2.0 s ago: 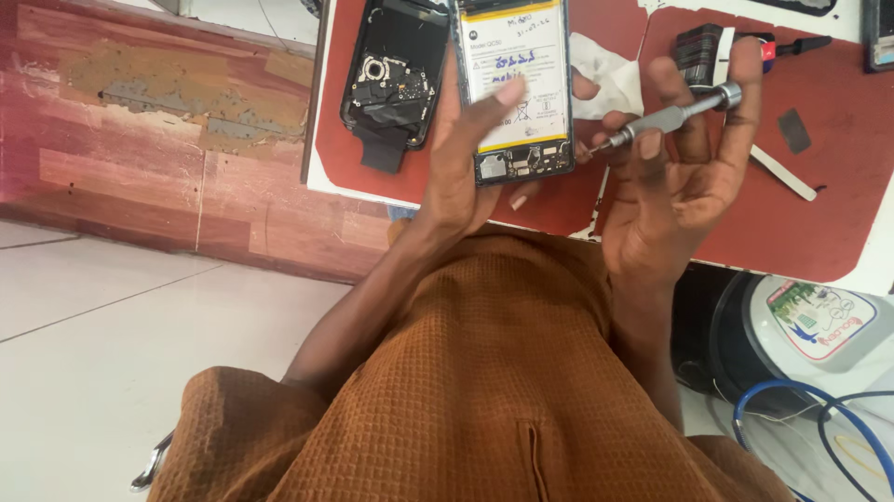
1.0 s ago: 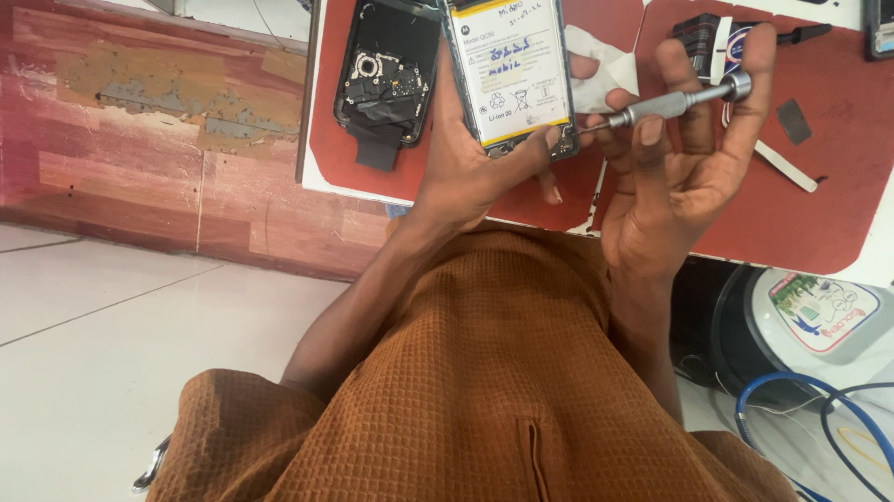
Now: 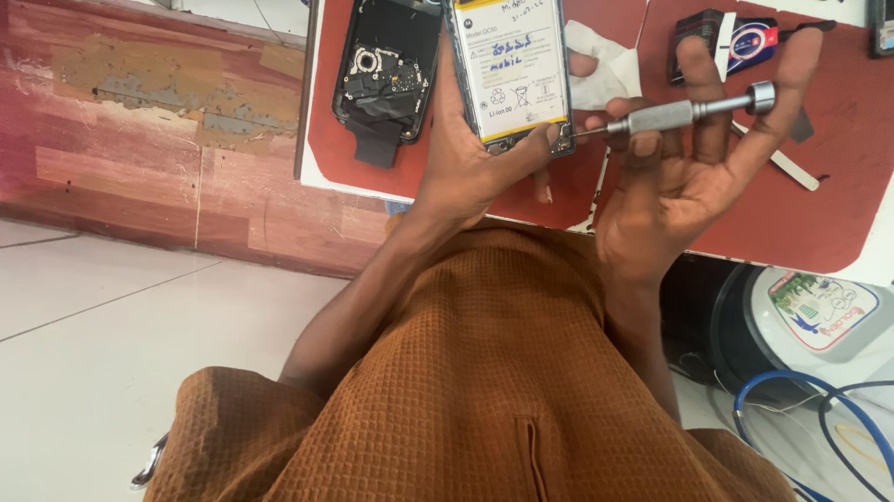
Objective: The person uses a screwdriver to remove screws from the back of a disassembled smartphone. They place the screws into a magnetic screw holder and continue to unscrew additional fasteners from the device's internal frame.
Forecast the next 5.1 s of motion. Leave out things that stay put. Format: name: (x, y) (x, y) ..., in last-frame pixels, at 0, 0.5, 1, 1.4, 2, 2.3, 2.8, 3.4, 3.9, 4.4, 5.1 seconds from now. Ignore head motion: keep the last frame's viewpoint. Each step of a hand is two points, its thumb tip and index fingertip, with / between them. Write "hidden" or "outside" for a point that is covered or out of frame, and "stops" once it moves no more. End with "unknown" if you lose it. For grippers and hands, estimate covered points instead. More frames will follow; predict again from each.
opened smartphone with white battery: (507, 45) (507, 42) (507, 44) (508, 44) (505, 45) (506, 43) (506, 44) (506, 44) (503, 44) (494, 37) (305, 6)
silver precision screwdriver: (673, 114) (675, 116) (672, 128) (650, 141) (686, 111) (671, 97) (658, 98) (660, 97) (670, 100) (686, 93) outside
left hand: (554, 123)/(508, 20) (556, 122)/(510, 19) (557, 121)/(507, 18) (559, 123)/(501, 15) (561, 120)/(507, 17) (560, 120)/(508, 17) (560, 118)/(507, 15) (553, 127)/(504, 24) (563, 128)/(508, 21) (556, 113)/(488, 9) (398, 63)/outside
right hand: (640, 120)/(794, 80) (637, 119)/(796, 84) (634, 130)/(805, 104) (637, 136)/(727, 121) (647, 123)/(803, 62) (655, 106)/(760, 43) (647, 108)/(739, 46) (642, 109)/(746, 52) (647, 113)/(766, 54) (667, 105)/(778, 48) outside

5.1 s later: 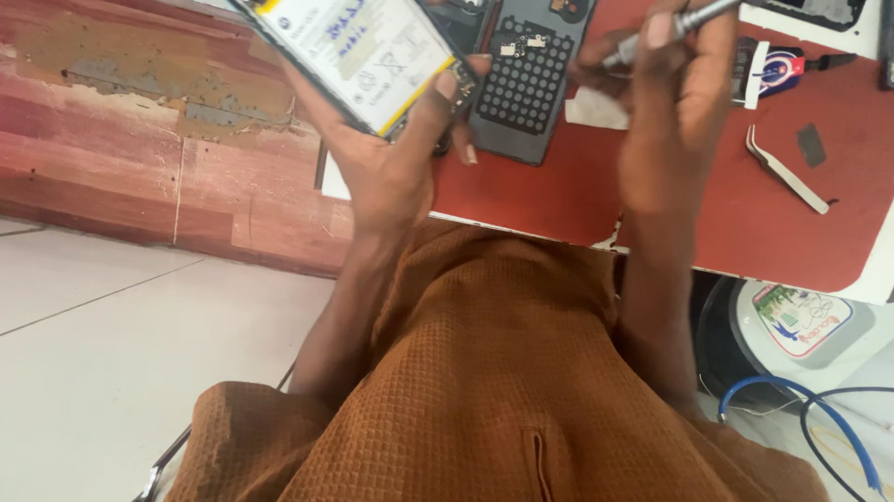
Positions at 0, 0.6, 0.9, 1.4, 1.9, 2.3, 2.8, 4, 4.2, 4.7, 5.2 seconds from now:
opened smartphone with white battery: (342, 25) (349, 29) (353, 31) (358, 32) (353, 35) (352, 31) (359, 11) (364, 12) (365, 10) (377, 33) (376, 43)
silver precision screwdriver: (668, 32) (584, 44) (586, 63) (599, 67) (567, 73) (590, 41) (639, 30) hidden hidden (732, 202) (695, 221)
round speaker magnet holding screws: hidden hidden hidden hidden hidden hidden hidden outside (645, 108) (622, 127) (622, 127)
small black phone bracket: (522, 46) (506, 43) (510, 59) (515, 65) (516, 46) (528, 47) (521, 61) stops
left hand: (434, 85)/(305, 10) (450, 80)/(311, 12) (449, 84)/(302, 5) (450, 86)/(307, 12) (448, 87)/(306, 16) (451, 84)/(309, 6) (457, 83)/outside (458, 85)/outside (454, 81)/(318, 0) (454, 97)/(311, 28) (456, 97)/(309, 29)
right hand: (646, 26)/(639, 23) (530, 49)/(548, 33) (534, 64)/(554, 57) (546, 68)/(553, 51) (552, 72)/(557, 66) (561, 42)/(561, 60) (585, 8)/(604, 37) outside (687, 139)/(675, 56) (641, 165)/(698, 130) (640, 168)/(658, 167)

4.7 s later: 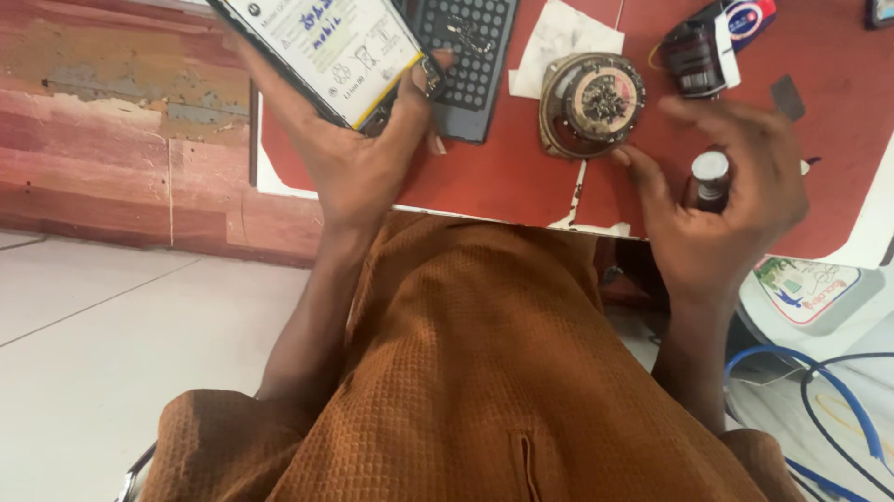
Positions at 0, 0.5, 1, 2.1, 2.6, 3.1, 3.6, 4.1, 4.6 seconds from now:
opened smartphone with white battery: (314, 20) (315, 31) (326, 35) (333, 46) (332, 44) (342, 46) stops
silver precision screwdriver: (710, 184) (673, 206) (654, 207) (715, 170) (704, 166) (663, 154) (665, 138) (666, 165) (666, 171)
round speaker magnet holding screws: (592, 105) (592, 105) (592, 105) (609, 117) (573, 124) (575, 122) (578, 112) (585, 121) (585, 123)
left hand: (406, 86)/(243, 18) (408, 85)/(241, 19) (410, 82)/(256, 11) (405, 82)/(254, 14) (404, 78)/(253, 6) (420, 64)/outside (418, 69)/outside (410, 71)/outside (416, 67)/outside
right hand: (613, 148)/(670, 107) (613, 150)/(631, 150) (595, 155)/(619, 146) (624, 137)/(712, 53) (613, 123)/(654, 69) (559, 161)/(616, 88) (566, 155)/(620, 70) (567, 159)/(622, 88) (566, 160)/(620, 97)

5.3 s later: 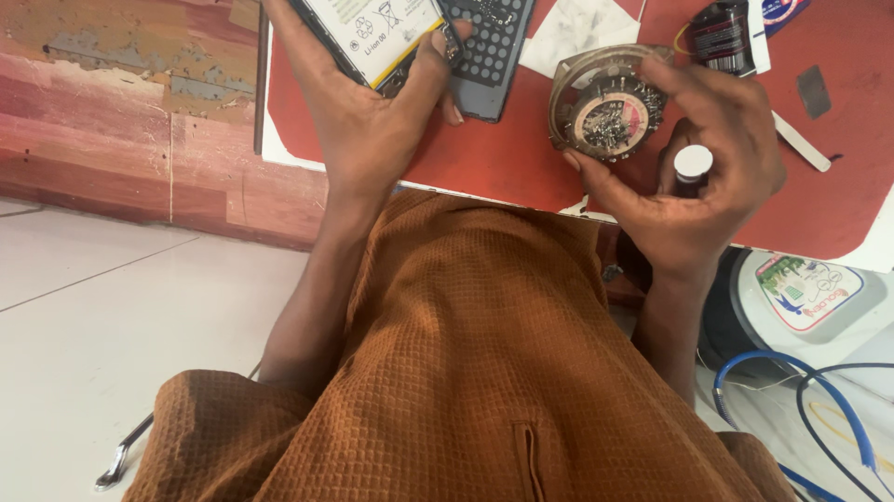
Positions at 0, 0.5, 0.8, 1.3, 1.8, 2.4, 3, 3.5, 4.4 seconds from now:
silver precision screwdriver: (690, 174) (681, 150) (675, 144) (681, 150) (707, 160) (712, 185) (680, 193) (624, 207) (826, 144)
right hand: (580, 145)/(652, 85) (583, 127)/(663, 54) (579, 129)/(657, 57) (584, 131)/(658, 69) (640, 113)/(658, 102) (643, 123)/(665, 117) (615, 134)/(637, 124) (606, 150)/(619, 141) (828, 154)/(834, 136)

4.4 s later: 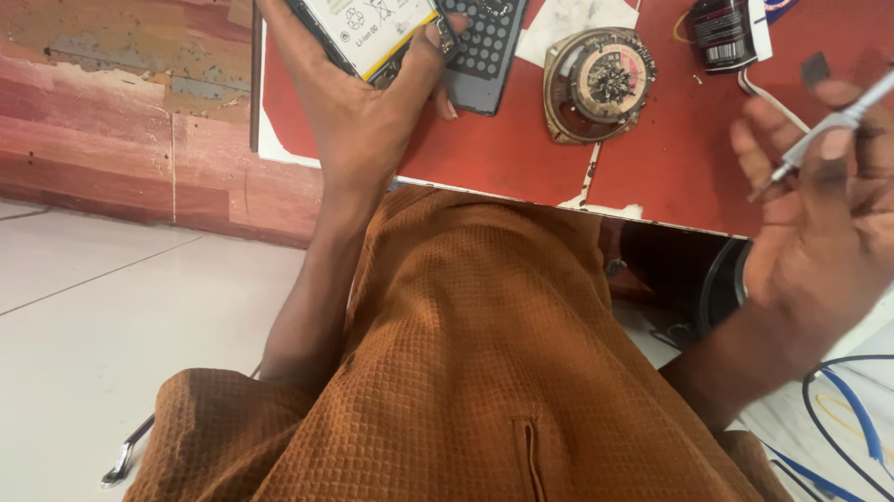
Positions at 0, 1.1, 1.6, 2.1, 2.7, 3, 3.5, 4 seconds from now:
opened smartphone with white battery: (358, 15) (367, 7) (435, 36) (440, 49) (453, 55) (456, 56) (453, 57) (459, 62)
silver precision screwdriver: (824, 134) (782, 139) (708, 102) (685, 103) (692, 103) (691, 105) (695, 111) (696, 117)
left hand: (426, 31)/outside (438, 31)/outside (512, 117)/outside (519, 123)/outside (526, 131)/outside (528, 132)/outside (529, 136)/outside (532, 143)/outside
right hand: (826, 144)/(832, 125) (793, 143)/outside (690, 113)/(840, 42) (656, 117)/(811, 53) (659, 116)/(812, 61) (652, 121)/(810, 56) (651, 120)/(813, 66) (645, 131)/(819, 71)

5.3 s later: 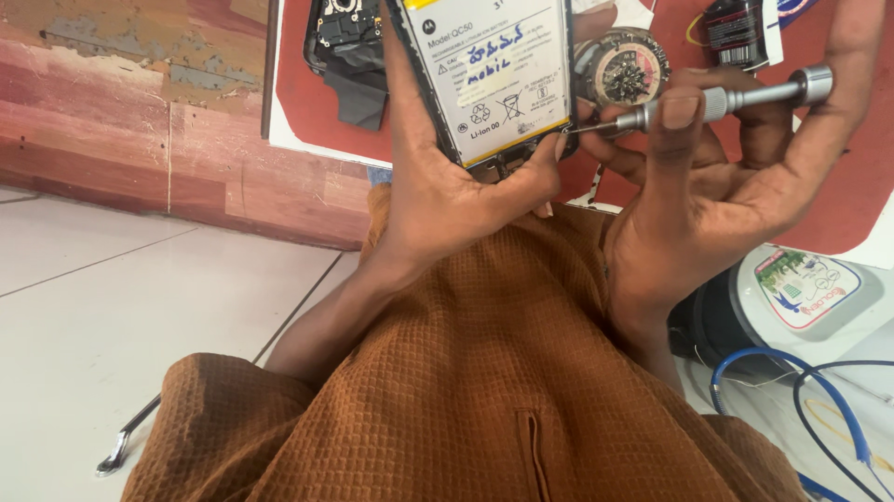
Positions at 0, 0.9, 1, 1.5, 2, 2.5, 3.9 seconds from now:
silver precision screwdriver: (707, 105) (730, 106) (735, 107) (734, 103) (737, 124) (741, 121) (683, 142)
left hand: (552, 136)/outside (564, 123)/outside (566, 123)/outside (552, 120)/outside (548, 135)/outside (548, 129)/outside (539, 124)/outside
right hand: (671, 109)/(829, 58) (694, 123)/(850, 70) (696, 125)/(853, 72) (705, 134)/(859, 85) (710, 136)/(855, 100) (726, 113)/(854, 103) (667, 141)/(871, 117)

